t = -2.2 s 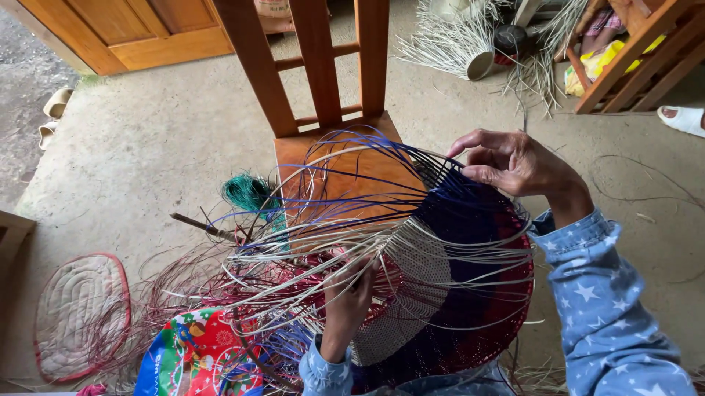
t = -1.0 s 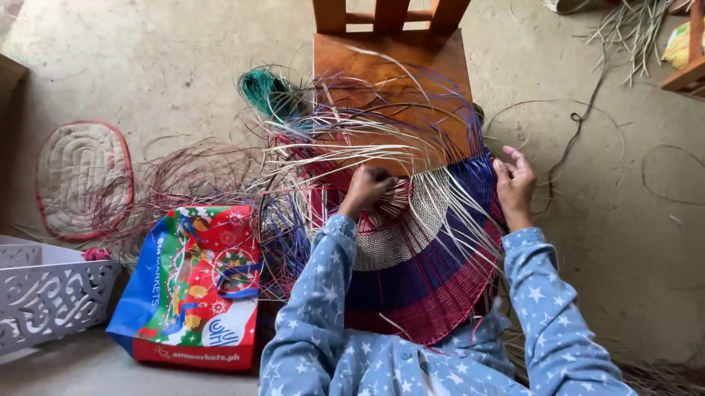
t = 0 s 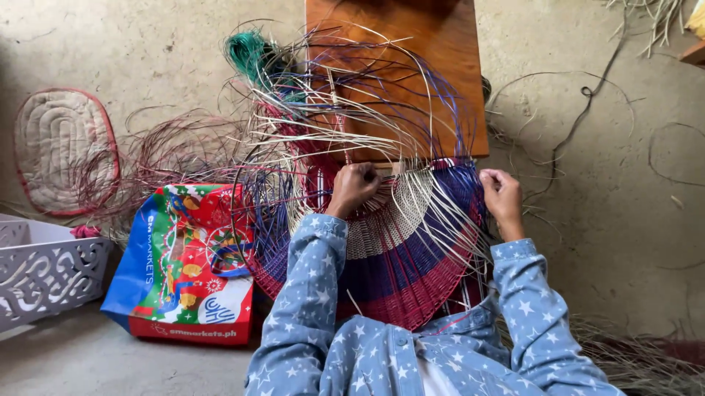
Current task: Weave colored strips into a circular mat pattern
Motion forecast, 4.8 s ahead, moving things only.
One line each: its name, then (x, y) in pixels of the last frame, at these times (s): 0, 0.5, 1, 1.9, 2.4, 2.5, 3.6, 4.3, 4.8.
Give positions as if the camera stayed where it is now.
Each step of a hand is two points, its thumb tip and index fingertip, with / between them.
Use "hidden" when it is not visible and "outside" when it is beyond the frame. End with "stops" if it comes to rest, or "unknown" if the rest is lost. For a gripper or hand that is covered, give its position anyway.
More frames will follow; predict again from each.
striped woven mat on a round hoop: (372, 231) (376, 230) (375, 233) (381, 231) (393, 225) (393, 225) (387, 229) (390, 228) (392, 218)
left hand: (378, 179)/(378, 176) (379, 180)/(377, 179) (380, 180)/(377, 178) (351, 181)/(344, 179) (298, 185)/(299, 191) (290, 184)/(286, 192) (247, 210)/(237, 200) (259, 209)/(257, 196) (265, 211)/(265, 198)
right hand: (482, 176)/(482, 171) (464, 172)/(465, 169) (440, 203)/(441, 203) (443, 203)/(444, 201) (449, 198)/(453, 197) (449, 198)/(452, 198) (453, 196)/(454, 192) (285, 199)/(277, 195) (281, 196)/(282, 192)

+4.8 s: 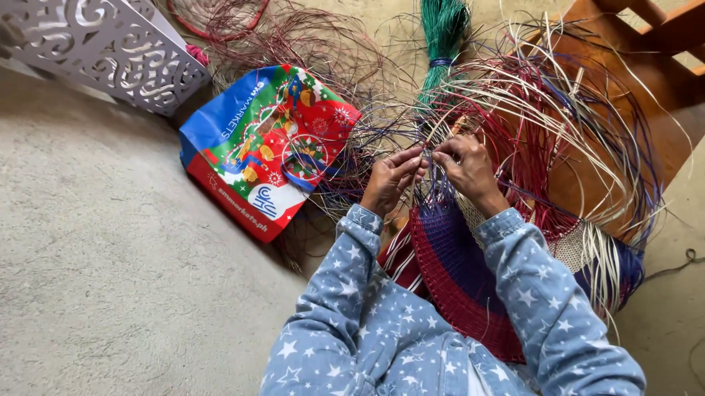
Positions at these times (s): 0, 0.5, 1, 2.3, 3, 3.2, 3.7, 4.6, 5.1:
left hand: (418, 160)/(419, 149) (419, 161)/(417, 147) (413, 163)/(413, 153) (406, 154)/(406, 154) (404, 159)/(402, 159) (404, 162)/(399, 166) (390, 168)/(395, 163) (395, 163)/(401, 161) (398, 164)/(400, 163)
right hand: (436, 157)/(438, 155) (432, 156)/(435, 155) (430, 155)/(431, 155) (416, 156)/(418, 157) (413, 157)/(414, 159) (412, 158)/(413, 160) (419, 160)/(420, 164) (416, 162)/(418, 166) (409, 162)/(412, 164)

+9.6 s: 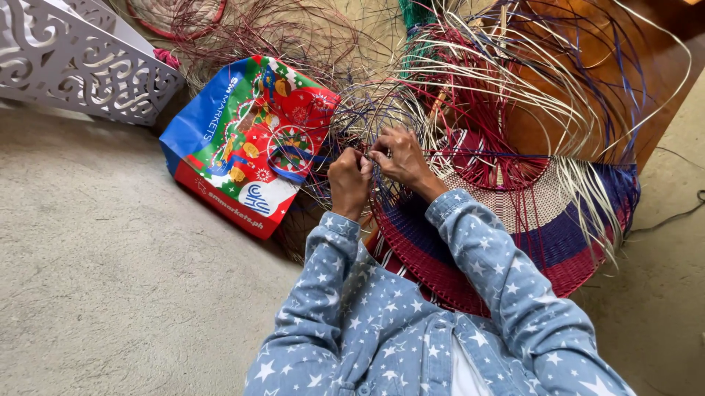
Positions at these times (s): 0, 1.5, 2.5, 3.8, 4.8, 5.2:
striped woven mat on a round hoop: (507, 209) (503, 212) (486, 210) (459, 219) (440, 208) (444, 211)
left hand: (365, 159)/(362, 160) (363, 155)/(361, 157) (566, 167)/(567, 153) (570, 218)/(565, 217) (567, 211)/(560, 212) (565, 210)/(558, 211)
right hand: (371, 152)/(376, 154) (416, 154)/(418, 147) (571, 247)/(584, 245) (601, 230)/(610, 208) (638, 224)/(645, 208) outside/(678, 212)

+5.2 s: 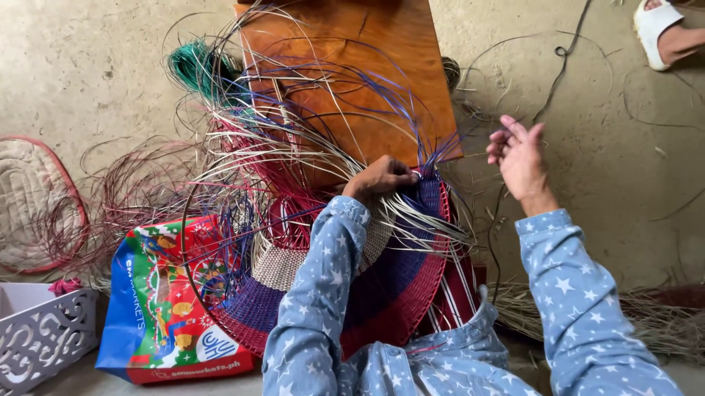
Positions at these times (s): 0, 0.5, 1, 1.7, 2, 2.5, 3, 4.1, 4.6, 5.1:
striped woven mat on a round hoop: (319, 259) (317, 256) (314, 255) (318, 254) (316, 254) (315, 255) (325, 249) (333, 243) (340, 247) (335, 242)
right hand: (530, 124)/(493, 121) (422, 188)/(427, 165) (606, 32)/(532, 21) (408, 155)/(415, 150) (413, 175)/(417, 167) (414, 170)/(418, 166) (423, 179)/(430, 171) stops

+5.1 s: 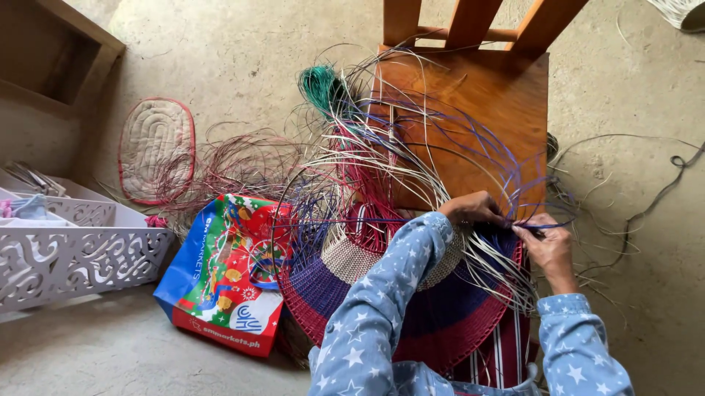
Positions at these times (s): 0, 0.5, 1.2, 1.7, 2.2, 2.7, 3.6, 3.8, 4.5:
striped woven mat on a round hoop: (399, 262) (398, 264) (390, 262) (388, 261) (382, 258) (382, 257) (393, 259) (384, 255) (391, 253)
left hand: (507, 225)/(501, 224) (508, 223)/(503, 222) (507, 226)/(499, 226) (506, 224)/(502, 221) (507, 227)/(506, 223) (512, 224)/(503, 222) (513, 223)/(500, 214) (500, 206)/(491, 206) (516, 210)/(492, 205)
right hand: (513, 228)/(517, 224) (509, 233)/(514, 229) (516, 229)/(519, 224) (510, 225)/(516, 220) (520, 205)/(526, 203) (534, 211)/(532, 210) (543, 207)/(534, 200) (496, 220)/(517, 208) (675, 183)/(652, 181)

